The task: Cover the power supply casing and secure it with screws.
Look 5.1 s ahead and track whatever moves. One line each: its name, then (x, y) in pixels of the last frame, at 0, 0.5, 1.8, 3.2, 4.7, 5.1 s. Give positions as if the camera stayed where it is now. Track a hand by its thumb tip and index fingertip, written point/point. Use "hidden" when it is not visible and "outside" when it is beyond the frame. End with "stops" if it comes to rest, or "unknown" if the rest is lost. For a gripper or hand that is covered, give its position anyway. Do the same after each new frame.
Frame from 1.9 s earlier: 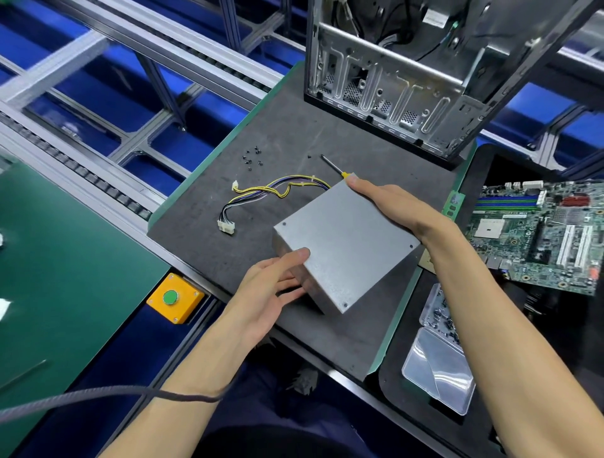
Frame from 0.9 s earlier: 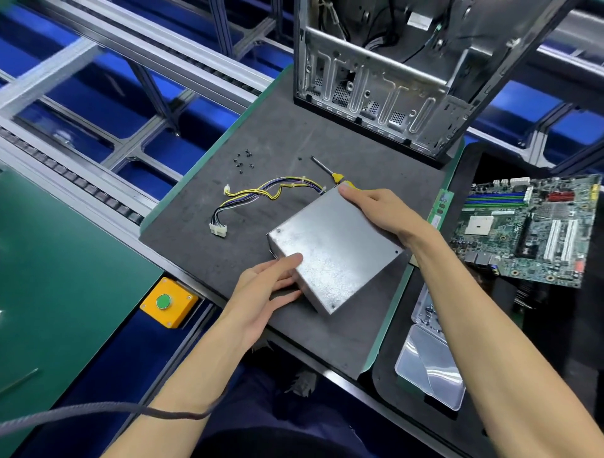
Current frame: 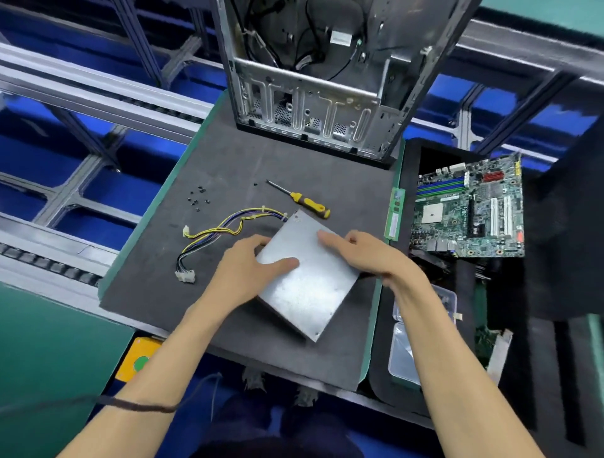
grey metal power supply cover: (306, 274) (299, 280) (300, 288) stops
power supply body with cables: (288, 307) (285, 288) (307, 254) (303, 251) stops
left hand: (296, 259)/(280, 245) (278, 256)/(266, 241) (272, 329)/(279, 237) (259, 293)/(256, 294) (255, 282)/(245, 290) (251, 281)/(253, 241)
right hand: (315, 229)/(349, 249) (300, 251)/(328, 242) (306, 325)/(355, 273) (353, 287)/(345, 283) (348, 286)/(353, 290) (345, 280)/(354, 286)

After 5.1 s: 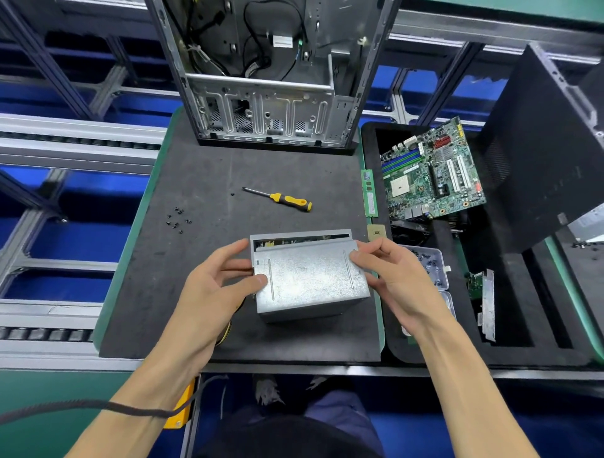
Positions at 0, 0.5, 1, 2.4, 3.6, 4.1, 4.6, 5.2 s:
grey metal power supply cover: (311, 278) (311, 276) (310, 272) (298, 258) (343, 291) (321, 219) (301, 231) (303, 251)
power supply body with cables: (301, 237) (301, 237) (302, 236) (297, 307) (263, 259) (263, 259) (263, 259) (304, 291)
left hand: (262, 280)/(254, 242) (264, 268)/(258, 239) (267, 256)/(264, 237) (273, 230)/(262, 209) (352, 217)/(319, 212) (263, 193)/(242, 239) (279, 322)/(277, 302) (296, 313)/(296, 299)
right hand: (349, 257)/(360, 258) (342, 256)/(332, 231) (341, 249)/(335, 230) (323, 233)/(332, 249) (327, 207)/(335, 219) unknown

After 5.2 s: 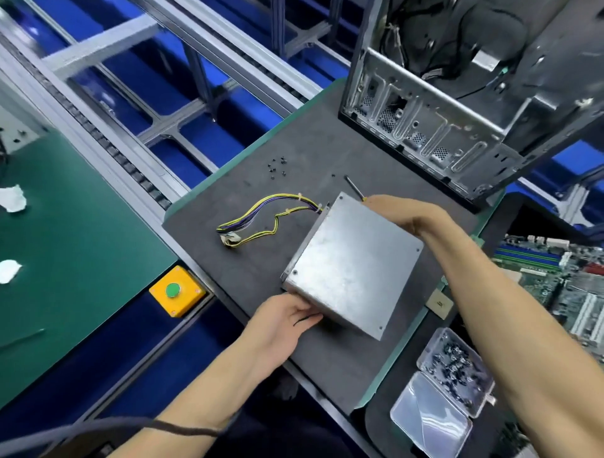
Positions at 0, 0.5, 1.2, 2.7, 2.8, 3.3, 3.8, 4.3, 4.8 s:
grey metal power supply cover: (355, 264) (346, 261) (343, 265) (337, 265) (330, 274) (329, 280) stops
power supply body with cables: (326, 297) (326, 301) (329, 303) (325, 280) (322, 285) (319, 290) stops
left hand: (308, 310)/(317, 299) (299, 303)/(304, 298) (289, 310)/(273, 336) (297, 283)/(303, 248) (289, 290)/(299, 264) (302, 243)/(322, 231) (298, 249)/(318, 229) (307, 236)/(319, 228) (305, 239)/(326, 227)
right hand: (345, 219)/(362, 235) (353, 224)/(364, 230) (334, 203)/(362, 215) (380, 284)/(392, 253) (371, 289)/(381, 255) (373, 282)/(379, 258) (360, 288)/(378, 256) (367, 275)/(374, 261) (374, 279)/(373, 256)

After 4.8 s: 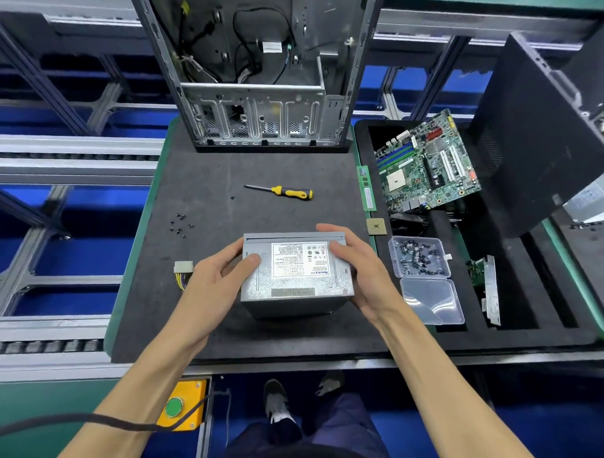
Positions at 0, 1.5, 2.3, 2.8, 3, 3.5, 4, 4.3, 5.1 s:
grey metal power supply cover: (296, 270) (292, 240) (255, 201) (248, 225) (251, 241) (263, 245) (261, 242) (261, 242) (214, 276)
power supply body with cables: (296, 283) (288, 266) (259, 218) (254, 246) (254, 259) (265, 262) (264, 259) (263, 259) (221, 278)
left hand: (257, 255)/(265, 234) (289, 273)/(276, 197) (249, 256)/(245, 234) (178, 201)/(202, 196) (233, 226)/(221, 199) (238, 238)/(226, 209) (235, 232)/(226, 211) (237, 243)/(226, 210) (246, 241)/(272, 200)
right hand: (327, 241)/(314, 227) (400, 213)/(350, 216) (316, 199)/(309, 159) (273, 260)/(257, 189) (273, 274)/(256, 208) (286, 233)/(285, 222) (287, 225)/(289, 226) (289, 221)/(287, 219) (248, 264)/(255, 208)

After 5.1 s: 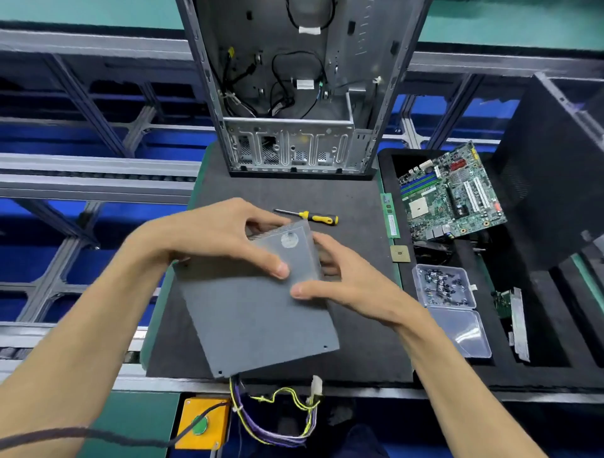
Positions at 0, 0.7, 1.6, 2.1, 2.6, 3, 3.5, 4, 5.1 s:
grey metal power supply cover: (257, 302) (313, 286) (316, 275) (296, 279) (304, 308) (306, 300) (324, 297) (319, 290) (319, 290)
power supply body with cables: (261, 304) (312, 292) (316, 281) (296, 285) (304, 311) (306, 305) (324, 302) (320, 294) (320, 294)
yellow and black screwdriver: (307, 215) (307, 215) (307, 215) (307, 215) (307, 215) (307, 215) (307, 215) (309, 212) (315, 184)
left hand: (291, 273)/(311, 234) (278, 307)/(273, 291) (272, 280)/(269, 254) (260, 262)/(263, 253) (270, 270)/(276, 247) (277, 255)/(284, 247) (291, 262)/(286, 263) (251, 249)/(253, 260) (253, 210)/(263, 210)
right hand: (289, 292)/(292, 238) (340, 295)/(343, 289) (344, 293)/(337, 281) (375, 258)/(352, 249) (343, 256)/(329, 246) (343, 251)/(336, 257) (351, 251)/(354, 270) (330, 219)/(330, 225) (323, 191)/(323, 195)

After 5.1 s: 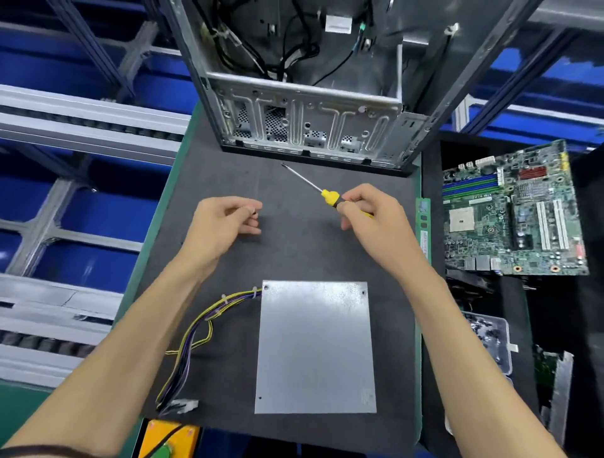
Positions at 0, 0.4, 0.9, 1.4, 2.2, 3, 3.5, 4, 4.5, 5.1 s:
yellow and black screwdriver: (330, 196) hidden hidden hidden hidden outside hidden hidden outside (222, 455)
small black screw: (257, 213) (250, 221) (249, 248) (259, 261) (249, 314) (239, 320) (241, 323) (253, 319) (259, 325) (264, 321)
left hand: (245, 210)/(258, 211) (245, 216)/(255, 213) (239, 243)/(244, 232) (233, 251)/(246, 238) (282, 304)/(273, 279) (280, 305)/(266, 276) (232, 245)/(230, 229) (268, 271)/(273, 226) (287, 276)/(280, 228) (264, 266)/(234, 248)
right hand: (341, 203)/(340, 210) (319, 247)/(321, 261) (331, 278)/(331, 294) (344, 290)/(352, 290) (296, 279)/(303, 279) (219, 253)/(247, 261) (219, 264)/(240, 276) (248, 271)/(270, 270) (245, 276)/(276, 286) (236, 287)/(253, 295)

